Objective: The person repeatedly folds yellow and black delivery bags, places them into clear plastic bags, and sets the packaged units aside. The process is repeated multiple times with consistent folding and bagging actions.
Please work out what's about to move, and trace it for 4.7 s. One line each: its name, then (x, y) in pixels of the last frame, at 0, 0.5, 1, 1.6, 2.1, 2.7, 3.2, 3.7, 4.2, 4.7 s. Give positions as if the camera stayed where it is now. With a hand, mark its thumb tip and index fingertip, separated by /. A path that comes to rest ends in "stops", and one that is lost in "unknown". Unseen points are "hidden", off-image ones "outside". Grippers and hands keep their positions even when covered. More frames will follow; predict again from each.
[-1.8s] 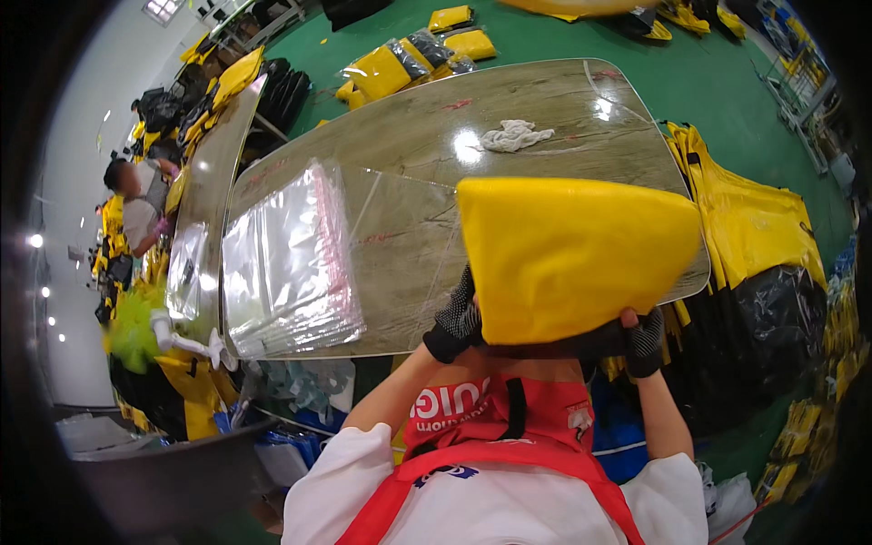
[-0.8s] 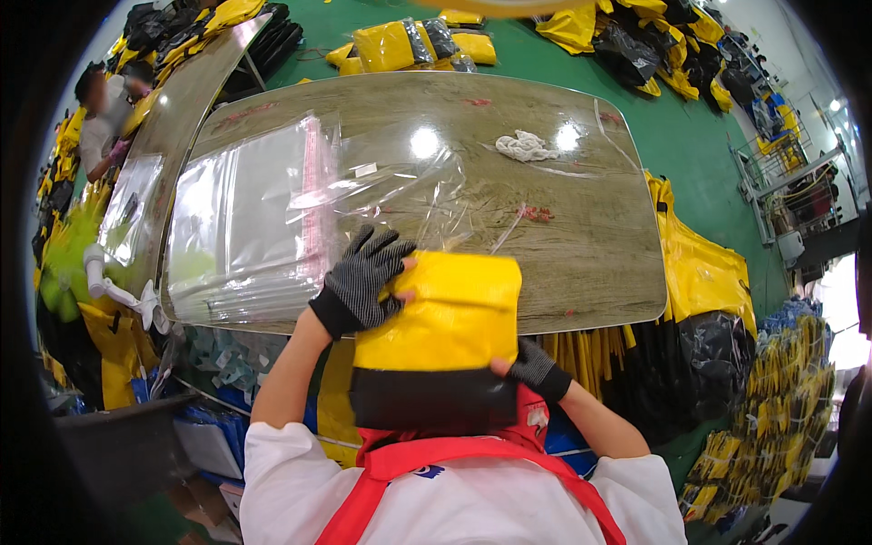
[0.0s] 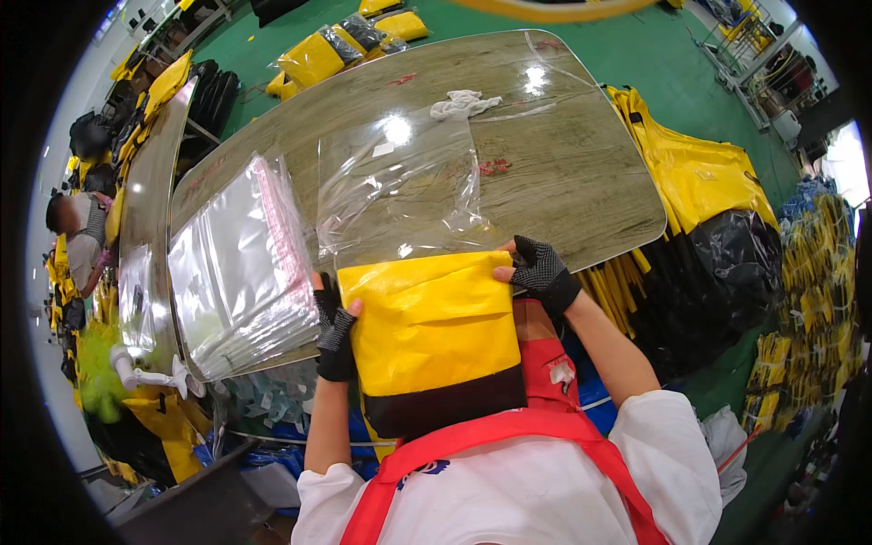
yellow and black delivery bag: (436, 341) (437, 355) (456, 358) (460, 350) (469, 353) (470, 355) (473, 363) (458, 364) (458, 268) (496, 264)
clear plastic bag: (402, 198) (406, 222) (417, 232) (444, 250) (440, 252) (442, 259) (449, 282) (449, 299) (375, 236) (369, 262)
left hand: (358, 303)/(321, 267) (363, 334)/(365, 318) (390, 336)/(370, 321) (380, 317)/(396, 307) (420, 397)/(413, 360) (405, 329)/(410, 313) (424, 412)/(418, 375) (414, 401)/(413, 376) (463, 357)/(459, 330) (492, 294)/(540, 235)
right hand: (496, 272)/(496, 259) (497, 319)/(507, 314) (528, 310)/(520, 299) (536, 327)/(530, 312) (534, 373)/(526, 327) (532, 310)/(526, 284) (544, 336)/(530, 316) (523, 398)/(517, 357) (520, 319)/(553, 249) (535, 300)/(550, 245)

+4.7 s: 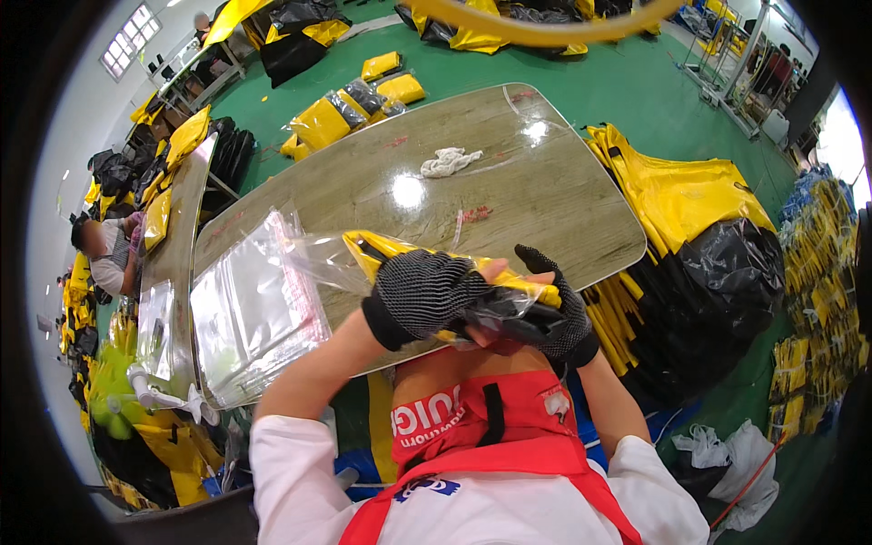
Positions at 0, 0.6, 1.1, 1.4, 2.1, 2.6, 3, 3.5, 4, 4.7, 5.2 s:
yellow and black delivery bag: (470, 286) (440, 314) (447, 385) (449, 377) (467, 363) (472, 352) (465, 310) (458, 302) (467, 283) (437, 296) (429, 256)
clear plastic bag: (357, 270) (426, 255) (439, 350) (438, 343) (458, 335) (460, 328) (449, 294) (439, 299) (461, 288) (425, 284) (426, 251)
left hand: (468, 312)/(500, 256) (429, 395)/(415, 353) (414, 426)/(410, 411) (430, 438)/(416, 420) (427, 433)/(429, 426) (456, 426)/(445, 398) (463, 387)/(457, 380) (487, 396)/(469, 365) (381, 336)/(374, 285) (238, 280)/(266, 259) (333, 279)/(322, 227)
right hand: (511, 319)/(520, 269) (564, 349)/(542, 316) (507, 416)/(505, 383) (509, 422)/(513, 399) (530, 398)/(532, 384) (546, 373)/(549, 365) (511, 349)/(501, 334) (527, 332)/(526, 272) (581, 235)/(555, 232) (594, 161)/(575, 153) (538, 151)/(522, 148)

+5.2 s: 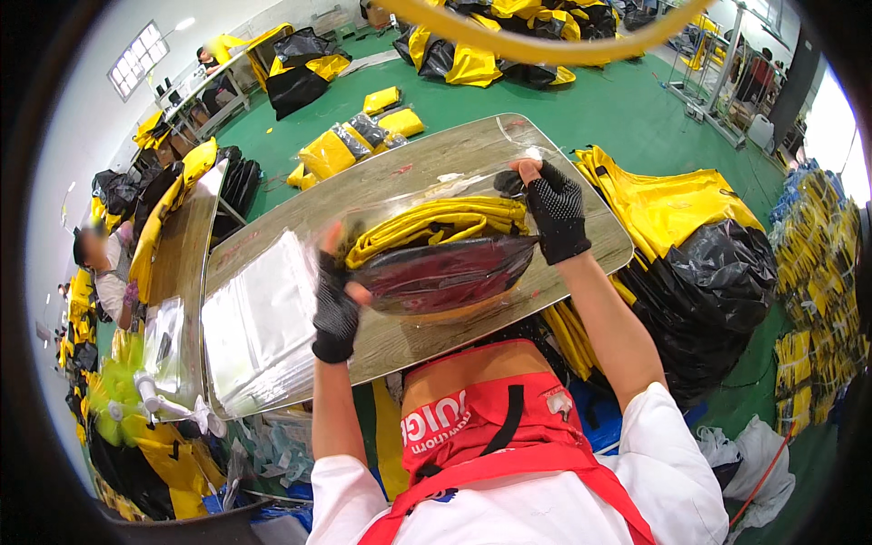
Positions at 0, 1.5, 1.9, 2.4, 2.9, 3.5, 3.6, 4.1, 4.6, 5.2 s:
yellow and black delivery bag: (439, 256) (419, 213) (452, 320) (470, 370) (474, 379) (448, 361) (446, 381) (429, 393) (343, 104) (381, 128)
clear plastic bag: (436, 252) (416, 186) (443, 291) (461, 339) (469, 357) (446, 355) (444, 374) (427, 385) (343, 104) (381, 128)
yellow and black delivery bag: (688, 229) (688, 229) (688, 229) (688, 229) (688, 229) (688, 229) (688, 229) (688, 229) (705, 227) (646, 305)
left hand: (357, 274)/(345, 234) (297, 178)/(292, 174) (320, 232)/(326, 238) (362, 251)/(377, 251) (355, 251)/(367, 251) (341, 322)/(355, 324) (324, 345)/(340, 337) (370, 364)/(369, 344) (377, 193)/(401, 205) (540, 210)/(537, 204)
right hand: (525, 166)/(513, 165) (472, 118)/(496, 120) (492, 158)/(511, 188) (446, 219)/(446, 204) (450, 161)/(455, 159) (517, 294)/(503, 285) (526, 317)/(507, 304) (586, 260)/(589, 246) (674, 202)/(676, 206) (546, 449)/(542, 446)

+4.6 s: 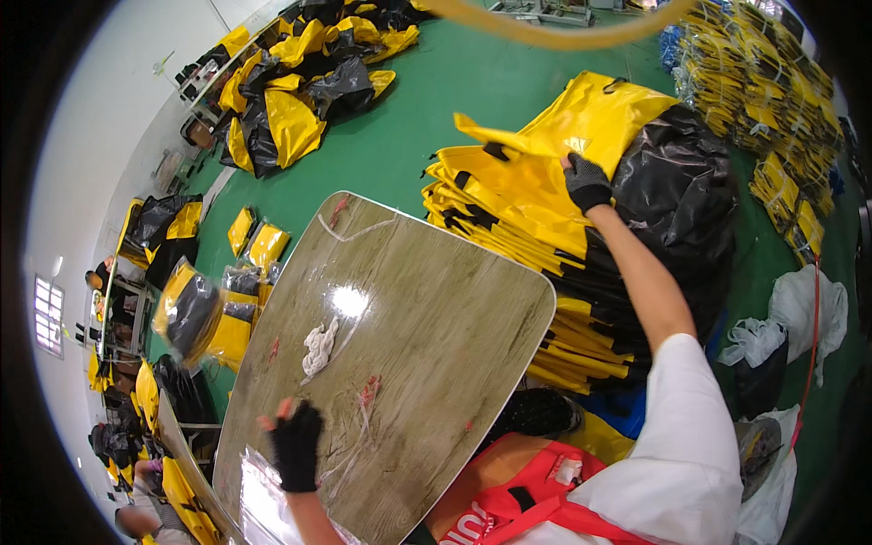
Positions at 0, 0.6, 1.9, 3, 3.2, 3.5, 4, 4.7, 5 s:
yellow and black delivery bag: (187, 311) (238, 292) stops
clear plastic bag: (187, 311) (238, 292) stops
yellow and black delivery bag: (620, 161) (599, 363) (378, 455) (393, 472) (411, 474) (416, 467) (416, 465) (405, 460) (404, 471)
left hand: (261, 419)/(290, 403) (408, 334)/(402, 321) (288, 506)/(273, 505) (400, 439)/(369, 407) (358, 484)/(332, 460) (272, 529)/(248, 515) (413, 469)/(381, 437) (355, 534)/(337, 514) outside
right hand: (566, 166)/(571, 165) (568, 539)/(566, 529) (493, 230)/(490, 203) (503, 433)/(473, 433) (528, 431)/(494, 435) (496, 442)/(465, 404) (534, 455)/(524, 439) (427, 365)/(432, 348) (429, 355)/(429, 340)

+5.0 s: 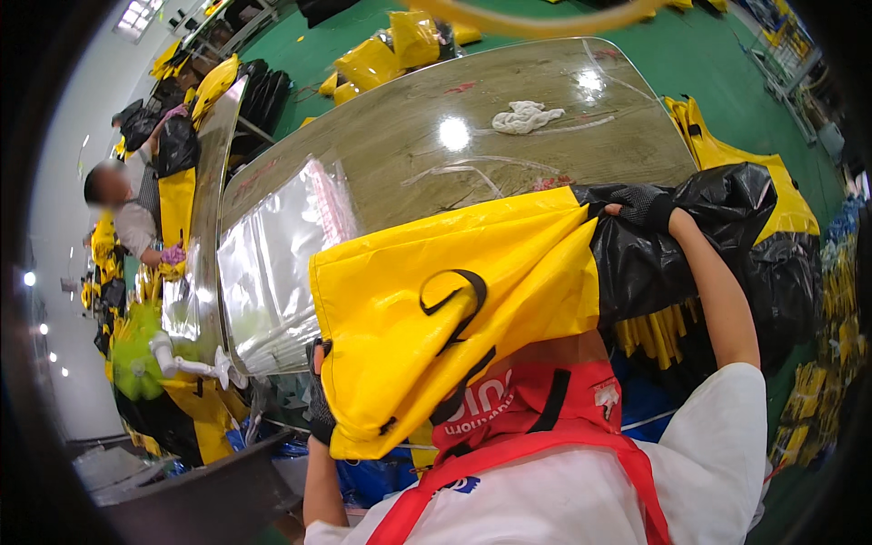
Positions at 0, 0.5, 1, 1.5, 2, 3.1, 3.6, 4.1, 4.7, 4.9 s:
yellow and black delivery bag: (531, 279) (565, 257) (573, 256) (575, 254) (496, 271) (573, 246) (608, 265) (605, 281) (602, 245) (611, 243)
left hand: (324, 371)/(331, 350) (418, 293)/(398, 259) (598, 273)/(600, 223) (641, 251)/(635, 204) (365, 268)/(331, 239) (613, 242)/(634, 205) (620, 233)/(615, 203) (615, 232)/(634, 210) (551, 265)/(535, 245) (528, 170)/(514, 165)
right hand: (605, 209)/(603, 200) (604, 207)/(607, 203) (684, 216)/(695, 212) (716, 239)/(720, 229) (544, 316)/(542, 253) (516, 319)/(510, 297) (647, 273)/(668, 248) (642, 287)/(642, 252) (640, 290)/(637, 269) (648, 292)/(643, 275)

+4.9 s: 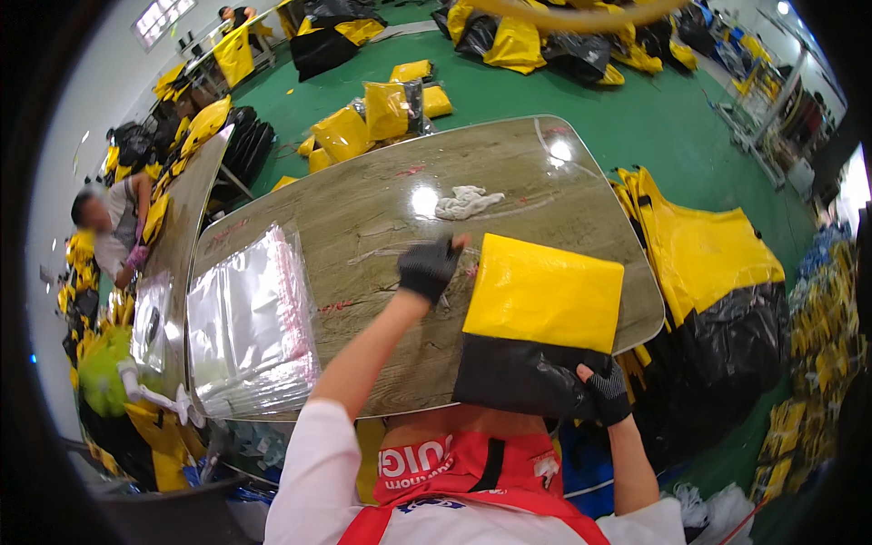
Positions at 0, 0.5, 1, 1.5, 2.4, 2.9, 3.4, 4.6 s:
yellow and black delivery bag: (538, 324) (547, 322) (527, 357) (538, 375) (417, 438) (426, 435) (426, 435) (447, 441)
clear plastic bag: (249, 327) (242, 331) (340, 320) (356, 338) (345, 343) (397, 321) (409, 312) (431, 354)
left hand: (463, 254)/(451, 248) (281, 305)/(264, 288) (418, 363)/(419, 335) (412, 351)/(413, 328) (390, 391)/(398, 364) (375, 393)/(344, 353) (369, 414)/(374, 391) (382, 411)/(391, 394)
right hand: (579, 368)/(577, 351) (597, 365)/(589, 349) (590, 376)/(582, 347) (600, 385)/(588, 361) (504, 353)/(506, 333) (503, 382)/(502, 374) (524, 405)/(520, 392) (510, 426)/(508, 402)

